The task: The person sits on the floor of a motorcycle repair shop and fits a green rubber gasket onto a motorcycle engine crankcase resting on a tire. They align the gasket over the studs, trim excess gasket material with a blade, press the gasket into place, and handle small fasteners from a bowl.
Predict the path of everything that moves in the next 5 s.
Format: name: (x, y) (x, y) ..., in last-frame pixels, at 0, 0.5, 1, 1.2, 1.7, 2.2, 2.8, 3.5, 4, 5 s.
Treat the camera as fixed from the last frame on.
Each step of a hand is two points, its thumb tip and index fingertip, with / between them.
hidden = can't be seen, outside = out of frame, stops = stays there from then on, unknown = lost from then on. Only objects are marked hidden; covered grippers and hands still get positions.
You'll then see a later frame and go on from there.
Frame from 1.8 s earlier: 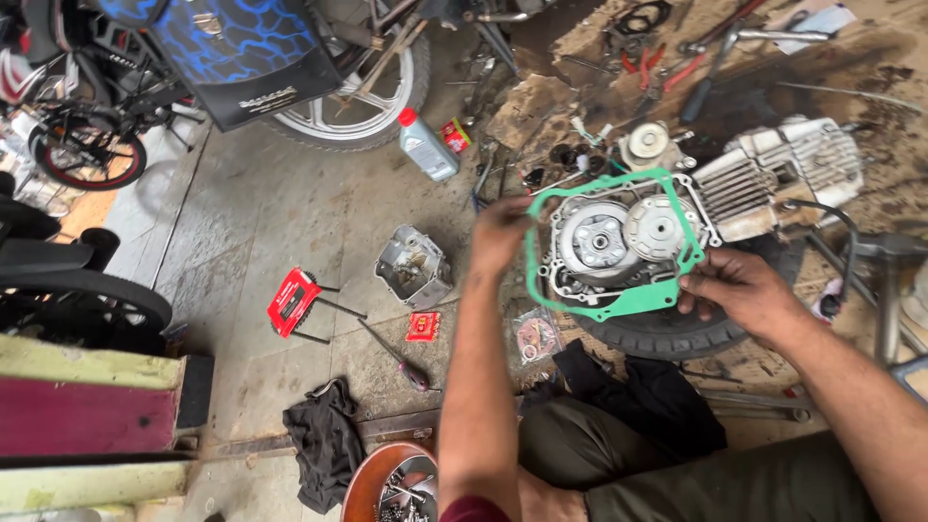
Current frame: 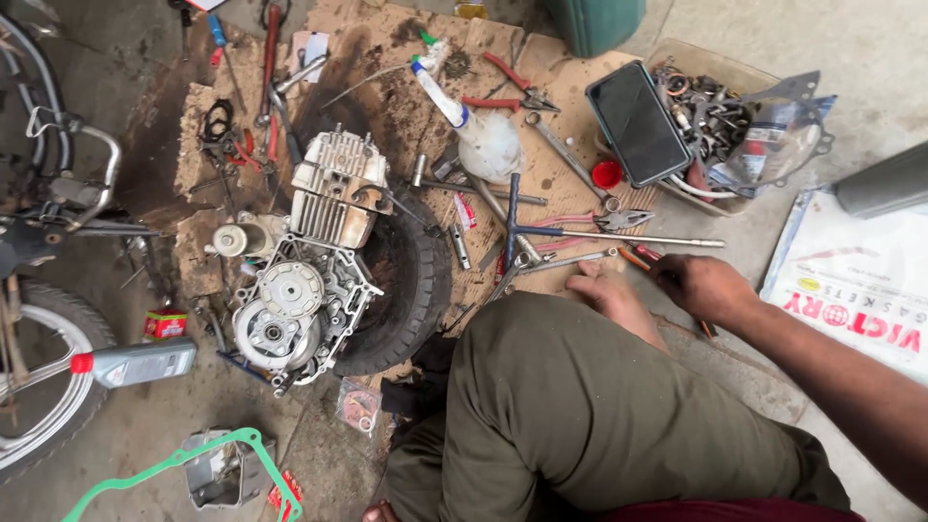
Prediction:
green crankcase gasket: hidden outside (224, 476) (254, 390) (347, 346) (351, 336) (347, 342) (351, 334) (346, 334) (341, 342)
flat steel blade: hidden hidden hidden hidden hidden hidden (465, 268) (373, 382) (365, 388) (357, 394)
right hand: (662, 281)/(659, 271) (666, 274)/(663, 261) (509, 250)/(496, 242) (462, 268)/(459, 263) (483, 307)/(477, 286) (486, 274)/(476, 260) (478, 266)/(467, 257) (395, 390)/(375, 370) (384, 398)/(368, 378) (376, 407)/(357, 383)

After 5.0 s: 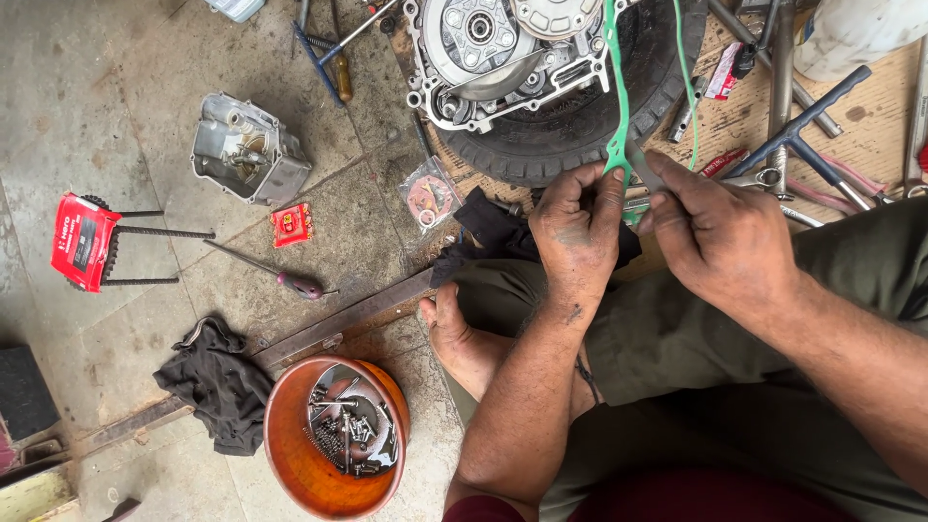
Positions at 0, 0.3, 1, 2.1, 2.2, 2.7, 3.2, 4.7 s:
green crankcase gasket: (651, 94) (664, 95) (663, 94) (685, 90) (673, 87) (664, 94) stops
flat steel blade: (644, 170) (650, 171) (651, 174) (651, 179) (643, 176) (641, 180) (639, 187) (636, 187)
right hand: (660, 199)/(656, 156) (659, 194)/(656, 154) (658, 200)/(657, 152) (660, 208)/(658, 160) (651, 203)/(649, 153) (652, 216)/(649, 163) (657, 224)/(650, 170) (641, 216)/(640, 163)

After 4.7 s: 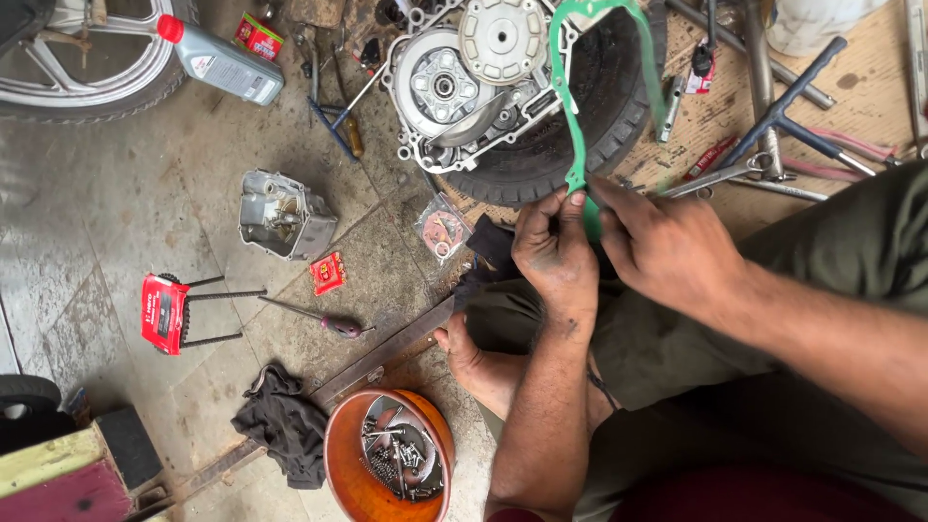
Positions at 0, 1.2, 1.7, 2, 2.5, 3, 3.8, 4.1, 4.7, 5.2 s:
green crankcase gasket: (610, 110) (613, 103) (625, 103) (620, 115) (606, 106) (611, 121) (610, 125) (609, 124) (585, 117) (577, 113)
flat steel blade: (597, 196) (598, 187) (599, 189) (597, 201) (595, 196) (595, 199) (596, 214) (596, 210) (632, 185) (631, 181)
left hand: (574, 196)/(572, 189) (581, 192)/(566, 170) (578, 193)/(560, 171) (570, 194)/(551, 169) (571, 196)/(550, 170) (570, 200)/(546, 175) (565, 203)/(541, 181) (566, 203)/(542, 181) (557, 202)/(546, 184) (592, 209)/(581, 212)
right hand: (608, 221)/(598, 173) (615, 211)/(605, 174) (614, 217)/(605, 175) (619, 231)/(607, 187) (608, 220)/(598, 177) (607, 224)/(598, 185) (615, 241)/(605, 194) (614, 236)/(598, 198) (670, 193)/(643, 168) (651, 206)/(640, 170)

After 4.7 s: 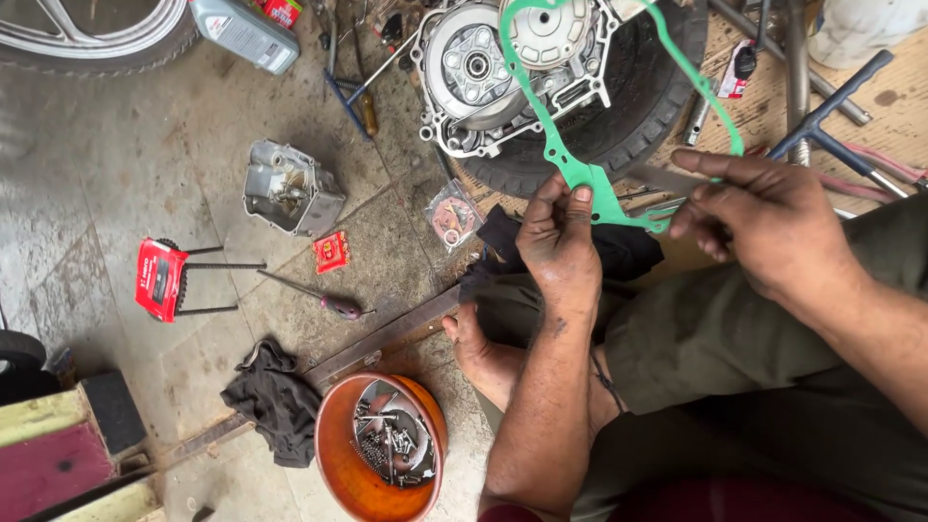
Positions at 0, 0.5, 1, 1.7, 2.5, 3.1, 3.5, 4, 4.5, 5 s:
green crankcase gasket: (621, 104) (613, 99) (600, 112) (552, 143) (547, 140) (550, 124) (549, 117) (542, 120) (533, 125) (532, 128)
left hand: (583, 191)/(572, 172) (619, 200)/(608, 203) (640, 212)/(629, 181) (616, 204)/(609, 190) (618, 208)/(611, 196) (625, 208)/(611, 189) (623, 203)/(612, 191) (620, 203)/(609, 190) (613, 202)/(601, 189) (613, 201)/(599, 190)
right hand: (703, 189)/(676, 162) (684, 201)/(675, 163) (690, 201)/(680, 159) (674, 214)/(670, 171) (668, 213)/(665, 171) (660, 220)/(660, 176) (660, 226)/(658, 181) (670, 217)/(667, 176) stops

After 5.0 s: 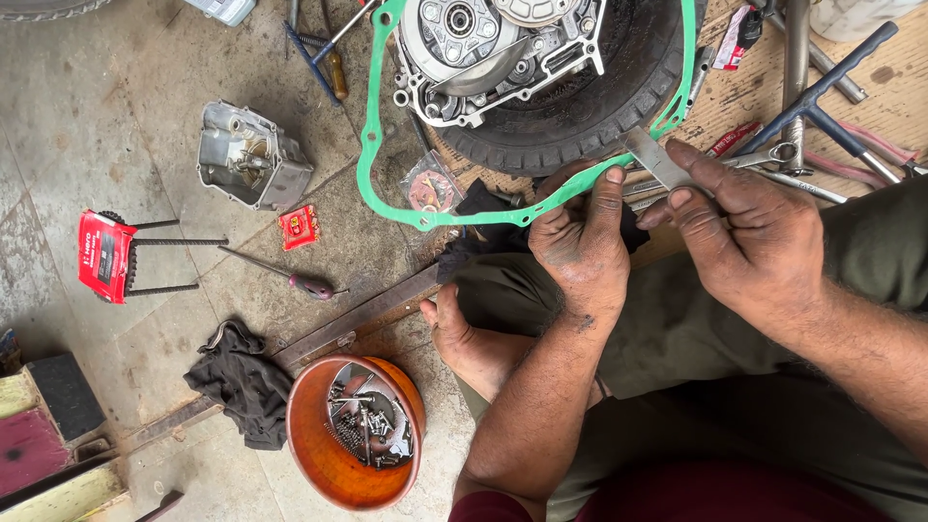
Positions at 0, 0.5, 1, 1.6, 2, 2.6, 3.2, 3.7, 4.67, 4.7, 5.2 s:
green crankcase gasket: (525, 93) (521, 99) (525, 105) (524, 102) (540, 101) (527, 113) (568, 88) (553, 95) (566, 100) (569, 103) (578, 89)
left hand: (613, 179)/(597, 166) (611, 179)/(594, 168) (612, 179)/(594, 169) (613, 178)/(595, 167) (626, 181)/(613, 172) (620, 183)/(609, 174) (623, 185)/(613, 175) (635, 188)/(628, 180) (645, 196)/(634, 189) (645, 196)/(632, 188) (634, 193)/(621, 184)

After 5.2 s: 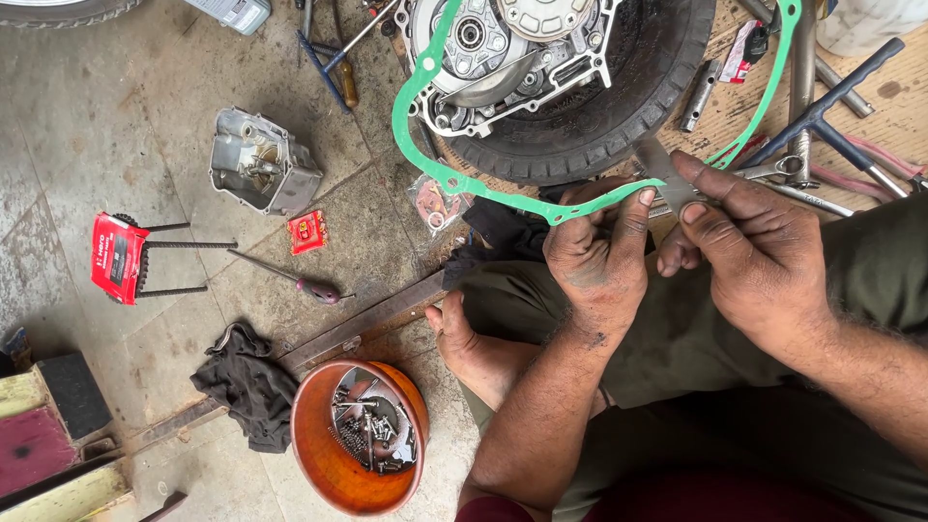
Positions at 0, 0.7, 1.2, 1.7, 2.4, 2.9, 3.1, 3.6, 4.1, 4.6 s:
green crankcase gasket: (587, 93) (574, 94) (617, 90) (587, 120) (596, 95) (617, 89) (613, 91) (613, 87) (593, 76) (583, 74)
flat steel blade: (667, 174) (670, 177) (669, 169) (666, 173) (672, 161) (666, 165) (669, 170) (681, 155) (662, 168) (634, 163)
left hand: (643, 196)/(629, 187) (643, 203)/(633, 193) (647, 202)/(638, 218) (654, 201)/(648, 189) (654, 200)/(641, 198) (649, 196)/(638, 195) (646, 195)/(637, 191) (642, 192)/(634, 188) (618, 186)/(593, 179) (616, 183)/(600, 175)
right hand: (696, 214)/(679, 170) (705, 212)/(680, 162) (695, 208)/(676, 151) (695, 212)/(669, 155) (698, 197)/(679, 142) (692, 203)/(674, 147) (692, 212)/(671, 151) (707, 191)/(688, 138) (694, 202)/(677, 152) (665, 200)/(651, 155)

